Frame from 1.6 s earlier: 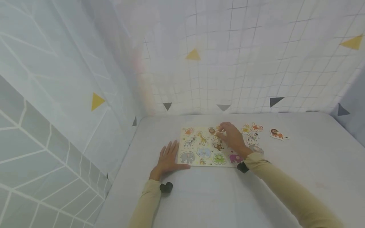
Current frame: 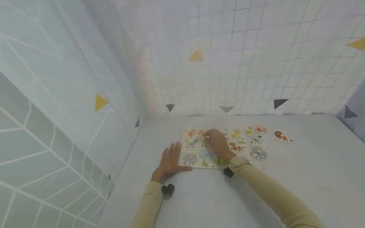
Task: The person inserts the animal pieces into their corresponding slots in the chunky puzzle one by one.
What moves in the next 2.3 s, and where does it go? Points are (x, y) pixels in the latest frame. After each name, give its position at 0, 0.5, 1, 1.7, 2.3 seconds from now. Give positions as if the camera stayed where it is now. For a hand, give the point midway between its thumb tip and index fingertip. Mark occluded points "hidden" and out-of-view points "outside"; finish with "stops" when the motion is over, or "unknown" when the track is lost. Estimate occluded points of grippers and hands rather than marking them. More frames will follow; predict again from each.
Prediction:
right hand: (208, 137) (208, 137) (208, 140) (208, 141) (216, 135)

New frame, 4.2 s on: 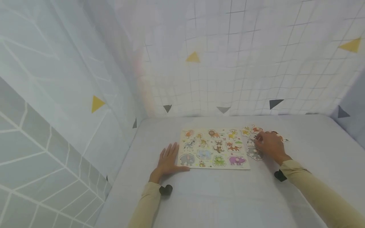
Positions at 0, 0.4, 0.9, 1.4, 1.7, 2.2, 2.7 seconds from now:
zebra puzzle piece: (252, 141) (252, 141) (251, 141) (248, 137) (242, 136) (231, 135) (217, 137)
right hand: (261, 141) (259, 139) (258, 139) (255, 136) (247, 135) (237, 134) (222, 136)

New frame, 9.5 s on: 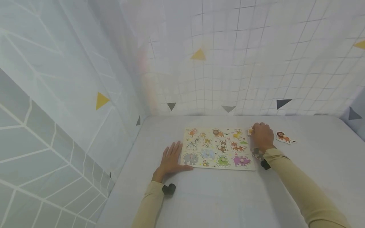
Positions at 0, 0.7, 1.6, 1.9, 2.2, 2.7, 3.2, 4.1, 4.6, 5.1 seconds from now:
yellow animal puzzle piece: (251, 131) (238, 134) stops
lion puzzle piece: (283, 137) (283, 137) (283, 137) (283, 137) (283, 137) (283, 137) (280, 136) (279, 133) (257, 128) (237, 128)
right hand: (257, 130) (245, 131) (242, 134) (245, 132) (254, 129) (270, 132) (287, 134) (290, 134) (264, 128) (244, 128)

